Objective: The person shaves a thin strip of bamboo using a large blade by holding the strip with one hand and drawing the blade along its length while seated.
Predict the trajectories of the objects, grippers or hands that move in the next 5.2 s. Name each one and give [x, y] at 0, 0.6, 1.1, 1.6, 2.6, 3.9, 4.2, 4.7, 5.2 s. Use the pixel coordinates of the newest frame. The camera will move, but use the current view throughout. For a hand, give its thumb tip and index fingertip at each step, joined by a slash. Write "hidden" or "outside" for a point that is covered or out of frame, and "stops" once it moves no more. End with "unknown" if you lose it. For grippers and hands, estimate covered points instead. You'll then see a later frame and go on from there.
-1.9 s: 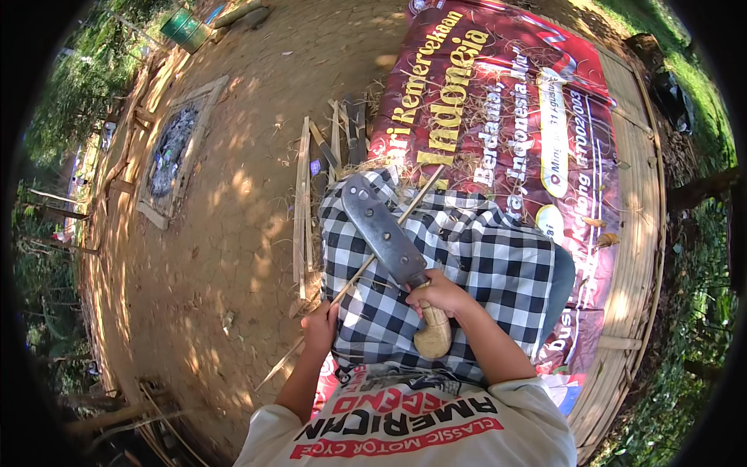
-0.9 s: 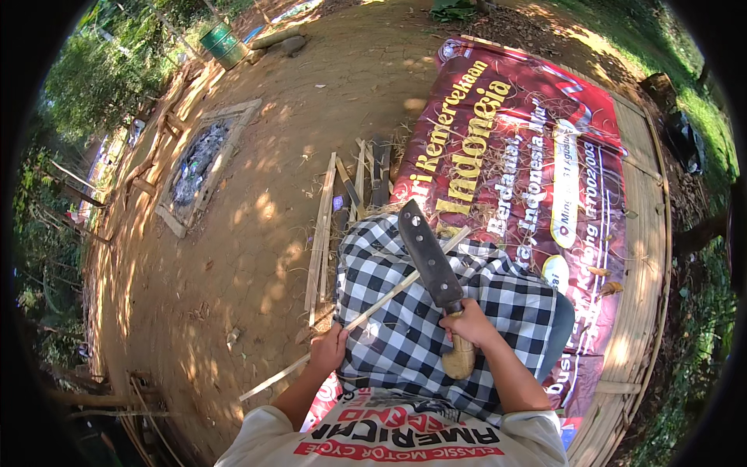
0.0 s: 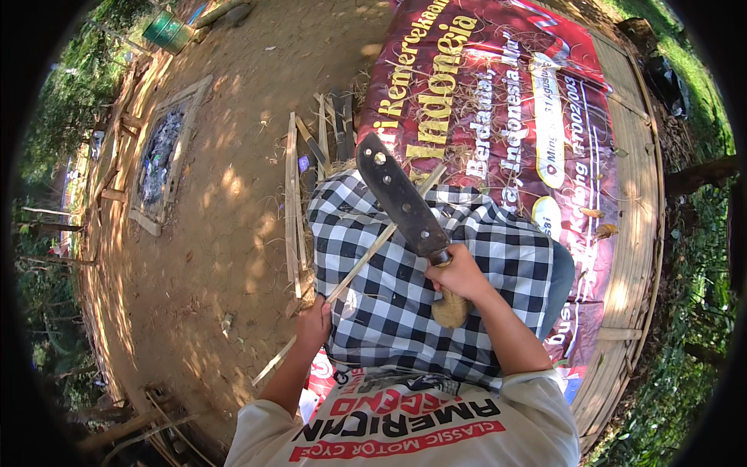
large machete with wooden handle: [414, 218] [430, 203] [425, 211] [427, 219] [403, 230] [417, 214] [397, 244] [389, 246] [426, 204]
right hand: [428, 273]/[429, 268] [430, 261]/[433, 258] [440, 270]/[442, 266] [441, 275]/[443, 266] [430, 282]/[430, 277] [429, 273]/[431, 264] [423, 294]/[418, 284] [417, 292]/[416, 285] [432, 267]/[433, 258]

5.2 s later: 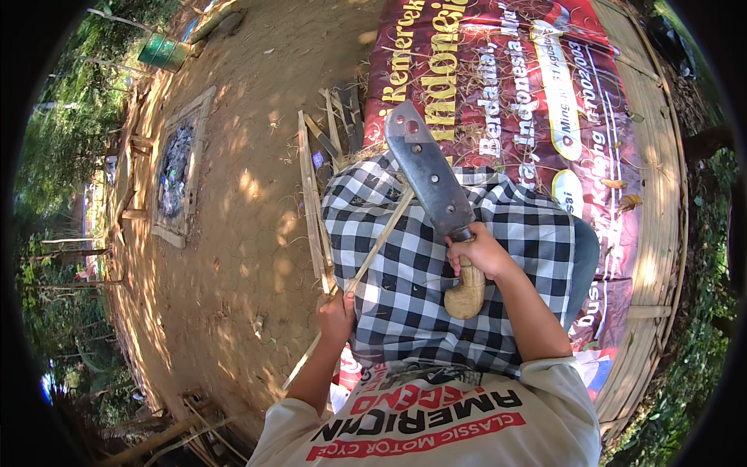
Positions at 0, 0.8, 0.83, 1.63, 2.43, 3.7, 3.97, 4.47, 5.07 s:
large machete with wooden handle: [437, 190] [440, 171] [429, 181] [400, 223] [398, 164] [395, 208] [507, 100] [429, 120] [396, 208]
thin bamboo strip: [371, 256] [371, 242] [370, 240] [375, 259] [376, 238] [376, 246] [375, 236] [370, 243] [375, 256]
left hand: [351, 293]/[345, 299] [359, 299]/[362, 319] [359, 300]/[361, 320] [360, 288]/[356, 312] [355, 286]/[348, 311] [361, 284]/[355, 307] [359, 283]/[354, 305] [358, 294]/[356, 306] [364, 292]/[362, 304]
right hand: [449, 255]/[450, 246] [458, 238]/[463, 225] [455, 240]/[460, 224] [448, 214]/[447, 204] [451, 181]/[454, 169] [448, 196]/[446, 187] [518, 132]/[523, 129] [467, 160]/[472, 151] [440, 203]/[440, 193]

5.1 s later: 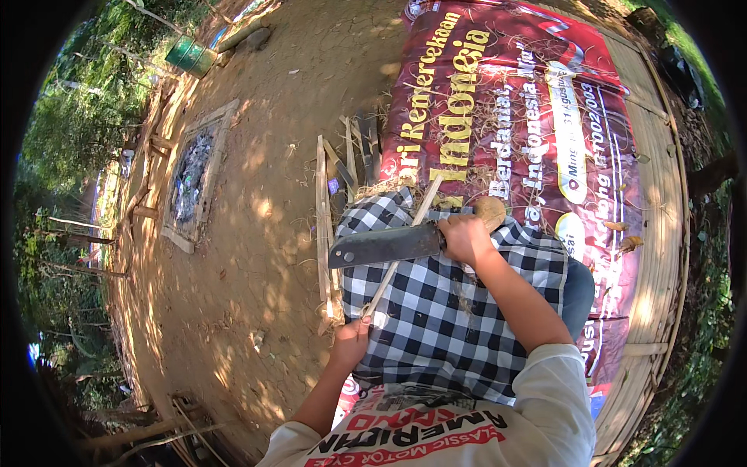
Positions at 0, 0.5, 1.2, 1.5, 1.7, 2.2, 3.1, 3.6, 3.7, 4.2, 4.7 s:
large machete with wooden handle: [406, 243] [519, 147] [396, 240] [535, 126] [603, 149] [448, 235] [571, 172] [382, 271] [387, 258] [490, 215] [496, 211]
thin bamboo strip: [383, 286] [385, 275] [380, 279] [393, 268] [398, 268] [387, 300] [391, 281] [409, 258] [406, 278] [445, 297] [464, 290]
left hand: [369, 319]/[367, 330] [369, 320]/[368, 331] [366, 319]/[364, 329] [370, 322]/[370, 331] [372, 320]/[373, 325] [370, 319]/[365, 324] [373, 316]/[370, 327] [383, 308]/[385, 318] [391, 307]/[398, 314] [445, 319]/[450, 323] [419, 346]/[404, 367]
right hand: [448, 241]/[448, 231] [544, 178]/[547, 175] [447, 230]/[446, 220] [553, 157]/[559, 159] [608, 188]/[612, 186] [490, 292]/[496, 282] [580, 228]/[586, 225] [430, 296]/[436, 287] [426, 301]/[433, 294] [451, 283]/[461, 277] [470, 282]/[479, 279]

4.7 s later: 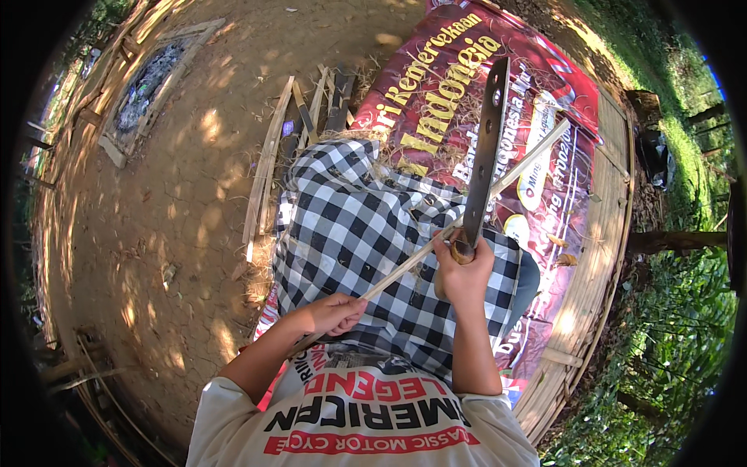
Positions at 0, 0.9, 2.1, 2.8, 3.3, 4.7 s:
large machete with wooden handle: [481, 181] [426, 270] [499, 203] [425, 224] [430, 237] [399, 206]
thin bamboo strip: [427, 249] [441, 226] [424, 228] [448, 201] [440, 204] [349, 235]
left hand: [364, 299]/[344, 320] [346, 303]/[320, 332] [321, 332]/[309, 352] [345, 295]/[338, 318] [335, 291]/[324, 297] [297, 289]/[293, 299]
right hand: [438, 240]/[446, 240] [500, 277]/[508, 262] [552, 250]/[560, 243] [487, 293]/[496, 271] [499, 261]/[509, 255] [446, 220]/[450, 206]

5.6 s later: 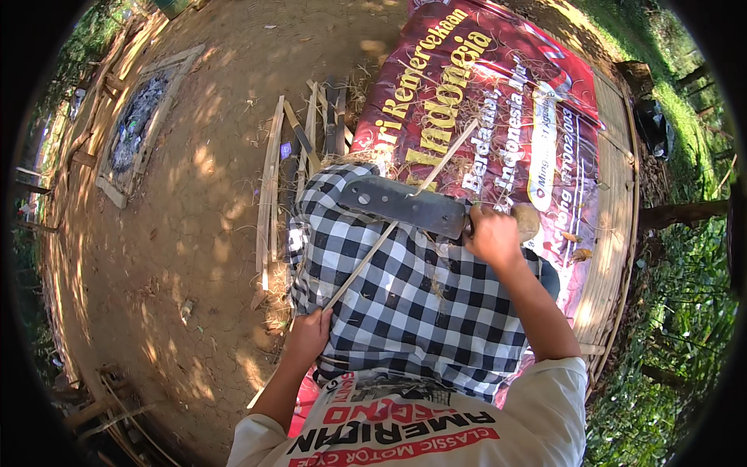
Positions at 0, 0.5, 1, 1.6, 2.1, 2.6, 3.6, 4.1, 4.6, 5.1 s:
large machete with wooden handle: [426, 211] [430, 187] [494, 146] [369, 254] [362, 256] [385, 239] [387, 212] [368, 246] [359, 260] [443, 171]
thin bamboo strip: [373, 249] [369, 244] [368, 233] [374, 230] [375, 234] [356, 258] [355, 239] [363, 219] [359, 230] [360, 241]
left hand: [328, 311]/[321, 321] [323, 314]/[319, 322] [318, 313]/[316, 322] [309, 330]/[308, 336] [314, 329]/[313, 334] [317, 321]/[314, 332] [308, 317]/[306, 332] [317, 318]/[309, 327] stops
right hand: [467, 232]/[473, 222] [471, 215]/[476, 205] [507, 201]/[512, 195] [414, 269]/[417, 257] [398, 277]/[417, 258] [430, 262]/[437, 250] [435, 239]/[439, 226] [414, 262]/[418, 243] [407, 272]/[409, 256] [477, 205]/[480, 203]

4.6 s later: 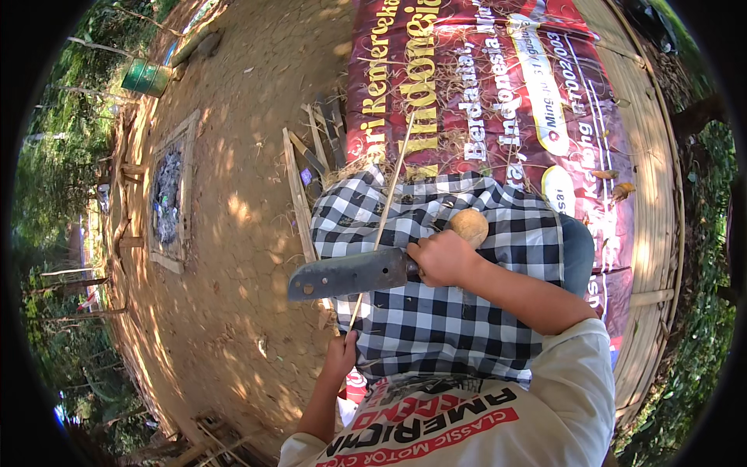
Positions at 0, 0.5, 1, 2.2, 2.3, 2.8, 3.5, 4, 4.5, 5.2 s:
large machete with wooden handle: [373, 270] [429, 155] [400, 229] [400, 169] [400, 175] [417, 174] [379, 239] [403, 233] [382, 215] [415, 194]
thin bamboo strip: [378, 237] [383, 246] [372, 265] [390, 252] [392, 253] [388, 257] [390, 261] [388, 271] [382, 270] [390, 256]
left hand: [353, 332]/[351, 347] [358, 330]/[356, 343] [359, 329]/[357, 342] [361, 325]/[356, 342] [364, 324]/[358, 341] [365, 321]/[362, 338] [367, 322]/[364, 338] stops
right hand: [425, 269]/[423, 253] [476, 179]/[481, 175] [449, 219]/[448, 205] [460, 191]/[458, 165] [458, 195]/[457, 168] [450, 218]/[455, 214] [444, 256]/[435, 236] [452, 234]/[455, 222] [440, 238]/[442, 227] [466, 206]/[474, 199]

